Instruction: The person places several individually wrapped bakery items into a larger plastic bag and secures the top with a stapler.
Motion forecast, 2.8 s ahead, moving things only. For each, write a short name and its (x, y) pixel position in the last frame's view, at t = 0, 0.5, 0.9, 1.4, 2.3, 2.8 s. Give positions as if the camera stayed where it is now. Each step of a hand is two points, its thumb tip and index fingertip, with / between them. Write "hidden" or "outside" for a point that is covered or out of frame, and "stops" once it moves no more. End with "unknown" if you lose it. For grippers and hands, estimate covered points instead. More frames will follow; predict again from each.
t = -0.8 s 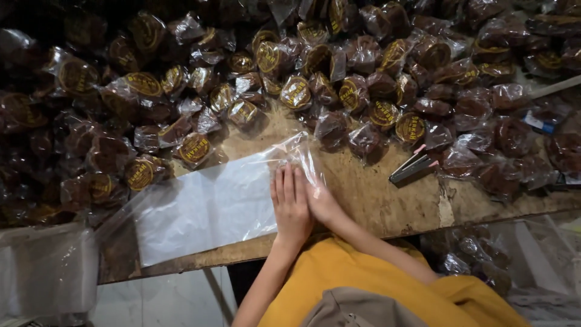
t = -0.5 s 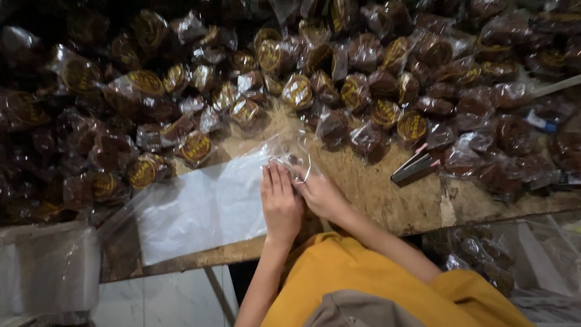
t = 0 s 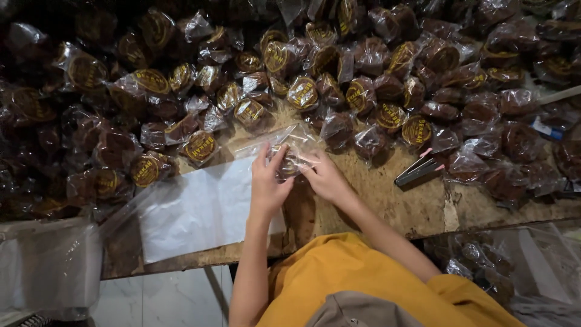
wrapped brown pastry with yellow label: (360, 94) (360, 94) (358, 110) (342, 160) (311, 161) (299, 158)
left hand: (293, 178)/(285, 144) (289, 172)/(290, 148) (295, 169)/(293, 150) (302, 170)/(310, 142) (309, 166)/(308, 140) (285, 149)/(284, 129)
right hand: (303, 167)/(298, 155) (355, 93)/(371, 64) (353, 114)/(357, 96) (336, 175)/(328, 158) (307, 171)/(319, 140) (305, 159)/(308, 141)

